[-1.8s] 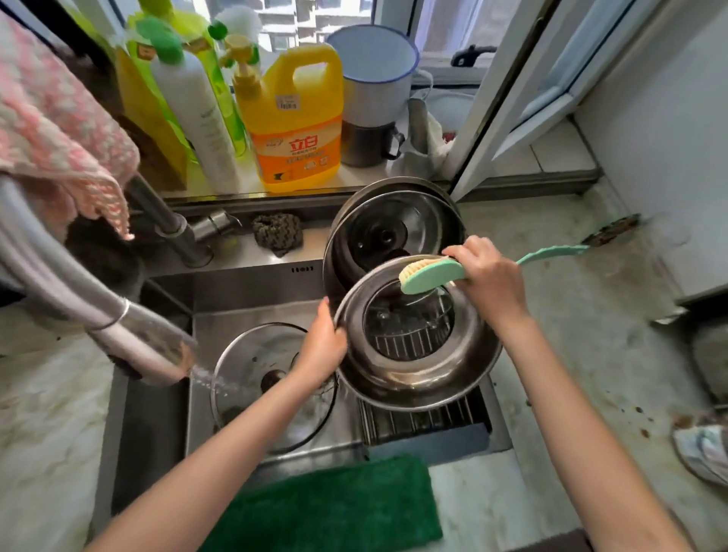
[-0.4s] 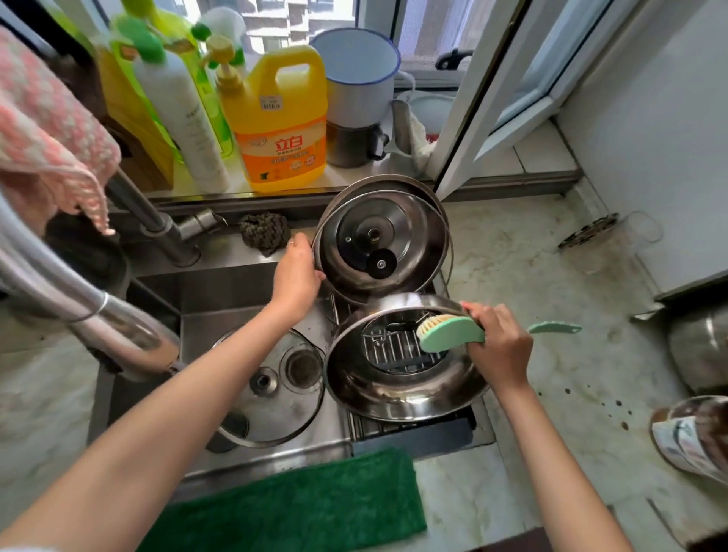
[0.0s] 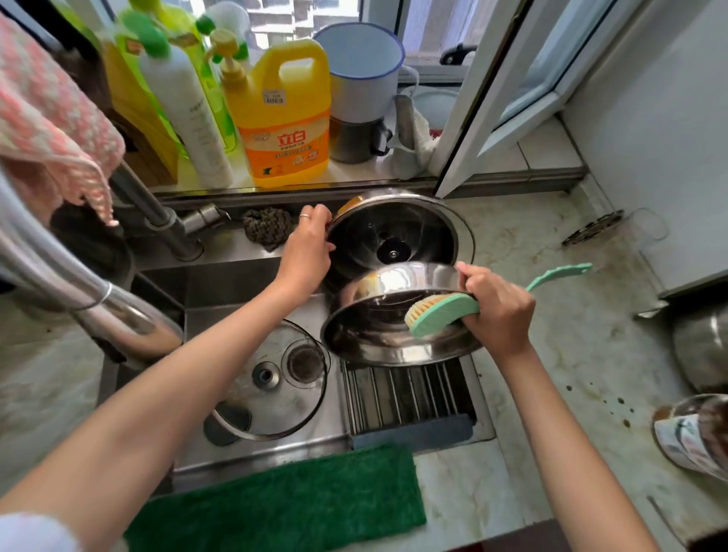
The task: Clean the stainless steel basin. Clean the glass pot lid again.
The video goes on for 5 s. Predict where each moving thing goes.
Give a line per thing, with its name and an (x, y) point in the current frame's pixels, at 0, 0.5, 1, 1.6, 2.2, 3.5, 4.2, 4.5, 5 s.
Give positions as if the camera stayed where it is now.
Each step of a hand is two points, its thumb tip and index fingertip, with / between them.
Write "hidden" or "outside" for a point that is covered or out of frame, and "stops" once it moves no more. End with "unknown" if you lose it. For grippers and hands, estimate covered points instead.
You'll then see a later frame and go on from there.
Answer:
stainless steel basin with see-through centre: (404, 315) (396, 294) (394, 295) (404, 295) stops
green long-handled dish brush: (496, 296) (492, 280) (485, 277) (422, 377) (398, 413) (274, 384) (282, 359) (285, 378) (264, 439)
glass pot lid with steel rim and black knob: (265, 378) (265, 378) (265, 378) (265, 377) (257, 380) (146, 435) (138, 427) (147, 424) (133, 410)
left hand: (325, 246)/(328, 225) (325, 248)/(318, 224) (322, 259)/(311, 238) (251, 401)/(197, 395) (225, 415)/(229, 389) (102, 498)/(97, 416) (95, 494)/(91, 412) (108, 477)/(103, 406) (101, 468)/(78, 397)
right hand: (462, 272)/(470, 285) (458, 257)/(471, 272) (458, 260)/(469, 259) (413, 363)/(398, 339) (351, 395)/(353, 355) (236, 374)/(203, 353) (228, 356)/(195, 340) (243, 368)/(199, 351) (219, 434)/(167, 429)

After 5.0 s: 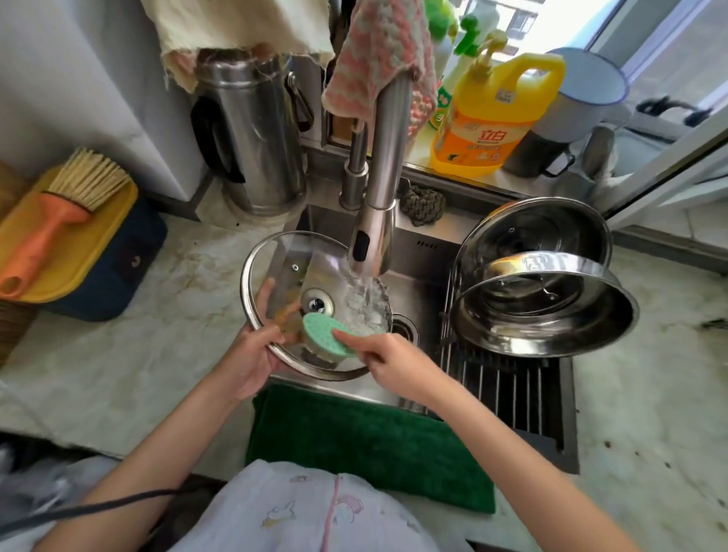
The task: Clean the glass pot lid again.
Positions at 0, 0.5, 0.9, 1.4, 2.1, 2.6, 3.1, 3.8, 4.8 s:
green long-handled dish brush: (404, 372) (436, 352) (411, 327) (421, 346) (422, 380) (421, 360) (435, 338) (455, 343) (450, 346)
glass pot lid with steel rim and black knob: (316, 305) (323, 311) (349, 333) (339, 325) (324, 318) (355, 308) (375, 296) (395, 305) (398, 308)
left hand: (288, 337)/(283, 279) (293, 342)/(295, 281) (305, 377)/(328, 303) (297, 368)/(311, 295) (299, 342)/(291, 288) (306, 336)/(323, 315) (377, 284)/(363, 270) (379, 282)/(378, 260) (387, 328)/(368, 300)
right hand: (368, 352)/(333, 331) (397, 323)/(368, 293) (370, 309)/(339, 284) (378, 334)/(341, 314) (388, 328)/(390, 343) (414, 319)/(398, 312) (423, 306)/(413, 303) (444, 313)/(432, 307) (438, 316)/(431, 312)

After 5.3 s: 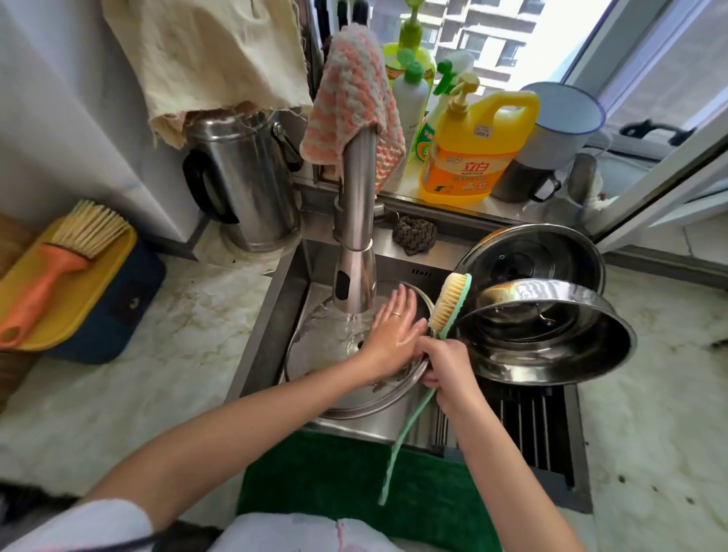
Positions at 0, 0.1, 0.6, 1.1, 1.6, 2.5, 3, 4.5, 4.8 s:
green long-handled dish brush: (431, 385) (430, 388) (424, 384) (436, 379) (448, 392) (389, 348) (396, 353) (428, 408) (439, 411)
glass pot lid with steel rim and black knob: (362, 347) (365, 342) (362, 346) (366, 342) (352, 360) (337, 370) (337, 367) (330, 311) (336, 321)
left hand: (420, 322)/(415, 289) (413, 353)/(428, 320) (361, 332)/(349, 310) (342, 397)/(373, 382) (344, 348)/(328, 328) (313, 378)/(321, 350) (314, 378)/(310, 347) (291, 335)/(283, 313) (308, 358)/(320, 307)
right hand: (415, 357)/(417, 350) (418, 359)/(417, 352) (407, 355)/(401, 345) (422, 341)/(413, 342) (419, 336)/(420, 309) (337, 333)/(333, 315) (346, 318)/(348, 305) (400, 335)/(385, 321) (405, 331)/(388, 324)

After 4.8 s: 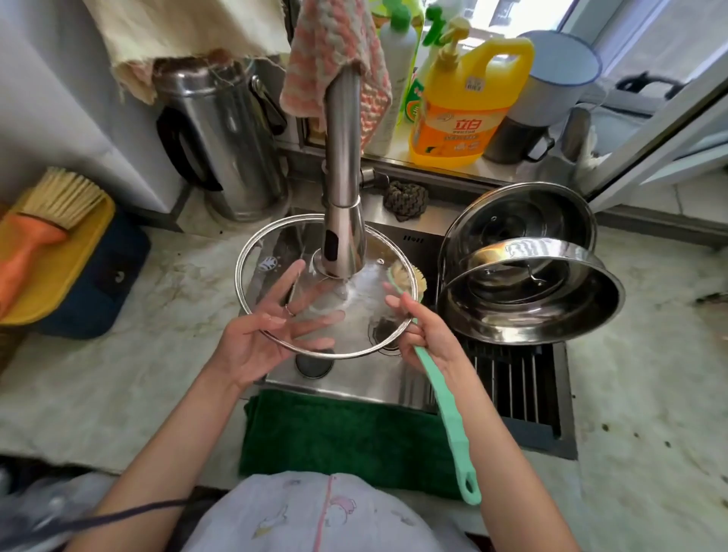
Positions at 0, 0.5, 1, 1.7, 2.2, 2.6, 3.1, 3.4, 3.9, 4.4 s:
green long-handled dish brush: (431, 370) (412, 349) (399, 358) (410, 317) (415, 294) (404, 311) (391, 307) (398, 349) (441, 380) (386, 341)
glass pot lid with steel rim and black knob: (326, 286) (301, 297) (300, 299) (303, 323) (331, 344) (329, 365) (335, 352) (338, 326) (335, 310) (333, 304)
left hand: (300, 323)/(310, 273) (291, 328)/(290, 275) (298, 337)/(293, 278) (281, 364)/(300, 292) (302, 376)/(331, 315) (297, 386)/(333, 335) (305, 379)/(340, 321) (327, 356)/(348, 315) (297, 331)/(323, 291) (289, 335)/(313, 285)
right hand: (396, 293)/(379, 288) (361, 313)/(362, 292) (347, 333)/(349, 306) (375, 287)/(373, 279) (354, 275)/(353, 276) (348, 300)/(346, 287) (344, 289)/(344, 287) (331, 327)/(324, 305) (427, 302)/(407, 324) (396, 275)/(398, 284)

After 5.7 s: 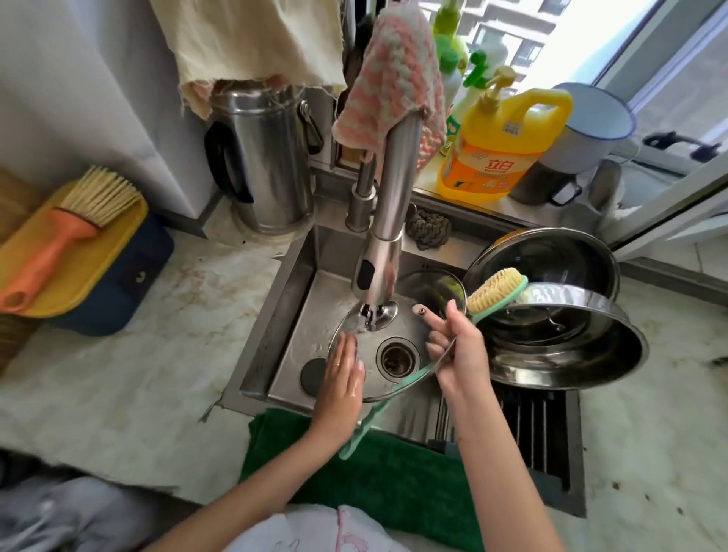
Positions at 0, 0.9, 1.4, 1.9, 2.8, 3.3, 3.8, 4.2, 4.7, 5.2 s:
green long-handled dish brush: (435, 361) (401, 372) (400, 380) (405, 374) (413, 352) (407, 376) (394, 402) (422, 388) (397, 355) (374, 347)
glass pot lid with steel rim and black knob: (396, 333) (363, 358) (362, 371) (359, 362) (378, 342) (380, 371) (355, 350) (341, 347) (349, 375) (348, 368)
left hand: (356, 359)/(349, 330) (391, 314)/(396, 309) (366, 282)/(367, 295) (355, 288)/(347, 289) (395, 327)/(407, 304) (358, 300)/(353, 325) (336, 348)/(331, 340) (304, 366)/(315, 311) (311, 391)/(322, 328) (308, 397)/(320, 326)
right hand: (443, 303)/(445, 311) (396, 311)/(386, 316) (378, 323)/(363, 328) (383, 323)/(373, 327) (401, 300)/(394, 311) (369, 349)/(367, 353) (350, 403)/(359, 395) (366, 368)/(386, 343) (371, 319)/(363, 302) (336, 318)/(320, 293)

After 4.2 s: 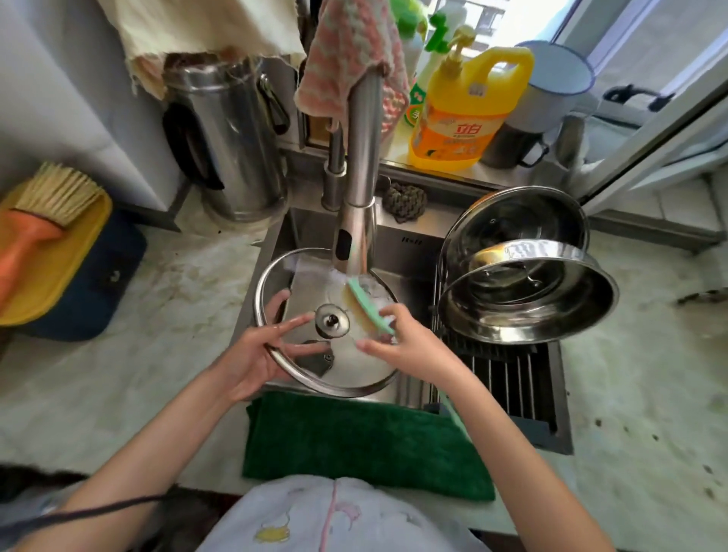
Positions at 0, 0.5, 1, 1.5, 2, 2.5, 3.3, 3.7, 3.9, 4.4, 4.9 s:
green long-handled dish brush: (412, 353) (385, 326) (362, 320) (419, 369) (414, 372) (435, 365) (447, 301) (409, 312) (408, 318) (463, 295) (451, 318)
glass pot lid with steel rim and black knob: (330, 323) (340, 349) (339, 342) (280, 320) (297, 290) (329, 307) (371, 273) (330, 268) (326, 286) (375, 298) (340, 282)
left hand: (294, 345)/(300, 291) (304, 367)/(309, 306) (302, 373)/(307, 305) (250, 343)/(241, 296) (278, 308)/(260, 267) (290, 328)/(306, 307) (313, 274)/(323, 286) (256, 257)/(269, 261) (273, 295)/(271, 267) (329, 355)/(336, 314) (297, 309)/(311, 277)
right hand: (356, 339)/(374, 315) (357, 294)/(347, 279) (321, 296)/(303, 273) (378, 342)/(368, 331) (375, 342)/(361, 320) (401, 305)/(405, 311) (432, 281)/(438, 260) (393, 291)/(401, 276) (397, 297)/(396, 287) (441, 267)/(446, 254) (416, 272)/(418, 284)

